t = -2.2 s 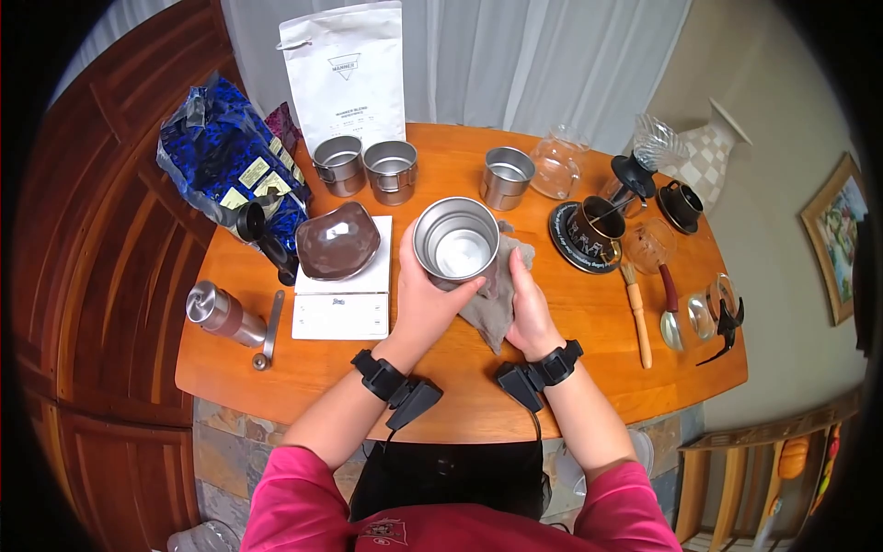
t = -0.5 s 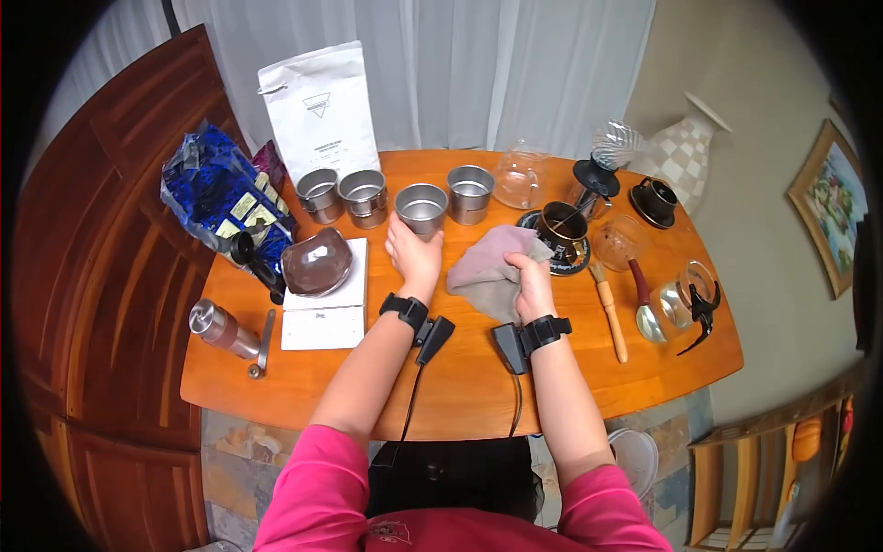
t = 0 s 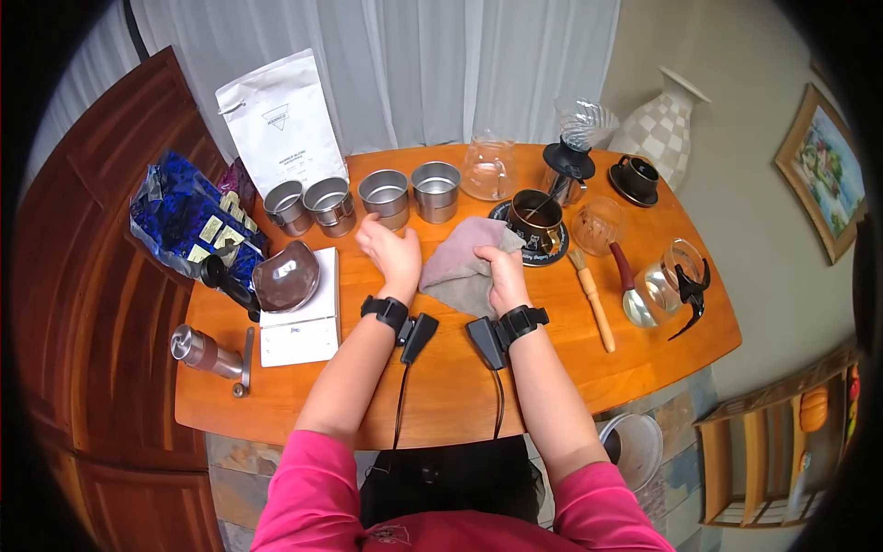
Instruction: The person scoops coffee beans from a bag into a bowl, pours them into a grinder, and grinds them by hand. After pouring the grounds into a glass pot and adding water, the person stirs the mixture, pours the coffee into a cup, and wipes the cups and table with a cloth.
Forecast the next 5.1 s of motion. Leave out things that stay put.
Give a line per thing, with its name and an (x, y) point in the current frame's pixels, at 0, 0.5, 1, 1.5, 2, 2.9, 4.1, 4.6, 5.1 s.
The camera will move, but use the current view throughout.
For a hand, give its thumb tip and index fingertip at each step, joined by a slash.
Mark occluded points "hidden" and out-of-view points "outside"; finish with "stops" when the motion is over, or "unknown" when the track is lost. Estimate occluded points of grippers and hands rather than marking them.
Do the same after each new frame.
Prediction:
steel cup with brown sleeve: (436, 192) (436, 187) (431, 206) (404, 247) (400, 270) (406, 283) (407, 287) (408, 286) (406, 279)
gray and pink cloth: (465, 262) (481, 254) (478, 254) (462, 267) (471, 252) (438, 296) (432, 300) (428, 298) (430, 310)
left hand: (405, 229)/(373, 217) (455, 213)/(409, 193) (454, 226)/(409, 212) (366, 256)/(382, 241) (348, 257)/(393, 245) (375, 262)/(389, 263) (374, 266)/(385, 259) (372, 263)/(387, 257) (377, 269)/(382, 252)
right hand: (479, 246)/(485, 228) (487, 245)/(494, 226) (482, 244)/(489, 225) (456, 257)/(463, 232) (467, 249)/(476, 229) (401, 327)/(400, 288) (389, 336)/(386, 284) (388, 327)/(384, 277) (404, 297)/(405, 263)

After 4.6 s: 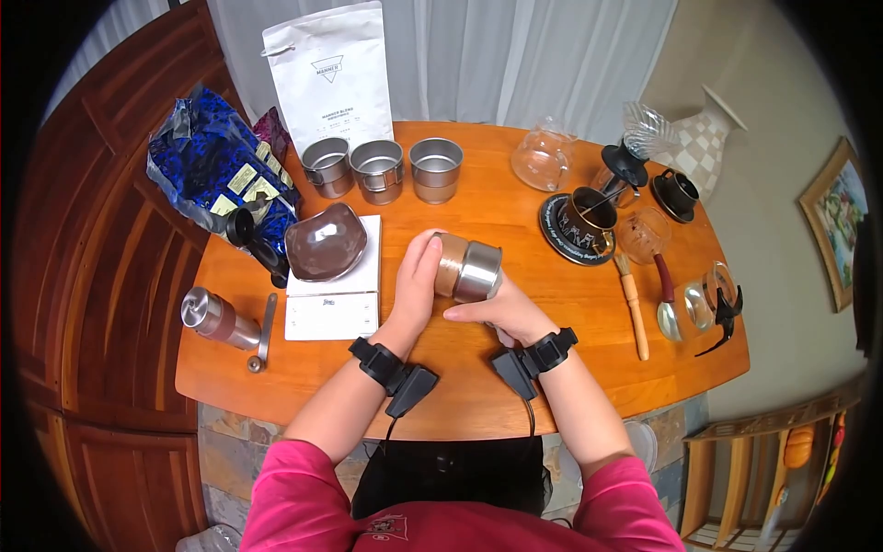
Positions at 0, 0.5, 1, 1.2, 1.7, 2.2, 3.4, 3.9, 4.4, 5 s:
steel cup with brown sleeve: (466, 269) (470, 262) (476, 263) (473, 261) (475, 263) (485, 259) (469, 266) (472, 266) (483, 261) (482, 266)
gray and pink cloth: (497, 287) (497, 300) (493, 314) (511, 281) (493, 315) (506, 304) (509, 275) (502, 289) (506, 305) (503, 307)
left hand: (432, 240)/(445, 234) (438, 247)/(442, 228) (446, 249)/(449, 236) (453, 249)/(451, 245) (453, 254)/(450, 239) (463, 265)/(453, 221) (448, 248)/(447, 236) (452, 252)/(451, 227) (456, 254)/(452, 219) (460, 257)/(457, 226)
right hand: (451, 313)/(448, 257) (474, 283)/(471, 245) (465, 301)/(461, 260) (464, 300)/(461, 262) (466, 291)/(463, 256) (498, 268)/(487, 240) (476, 288)/(473, 260) (457, 318)/(452, 262) (494, 271)/(484, 246) (484, 273)/(475, 257)

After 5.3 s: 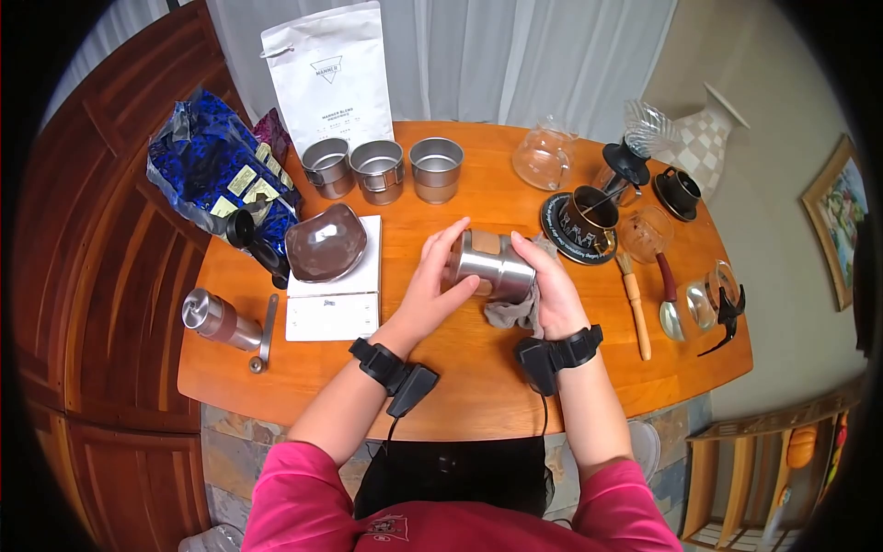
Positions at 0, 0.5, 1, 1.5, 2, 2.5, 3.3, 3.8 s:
steel cup with brown sleeve: (491, 266) (484, 253) (461, 262) (459, 258) (467, 275) (469, 262) (502, 275) (445, 242)
gray and pink cloth: (517, 304) (537, 257) (487, 234) (483, 229) (482, 241) (516, 275) (529, 247) (493, 268)
left hand: (472, 271)/(465, 224) (457, 253)/(460, 241) (438, 245)/(452, 234) (464, 263)/(448, 236) (478, 277)/(462, 246) (421, 240)/(465, 242) (500, 307)/(488, 255) (472, 267)/(440, 244)
right hand: (520, 233)/(503, 238) (573, 220)/(555, 215) (468, 274)/(457, 250) (469, 275)/(458, 248) (492, 262)/(481, 254) (516, 232)/(489, 233) (562, 222)/(520, 216) (511, 245)/(479, 228)

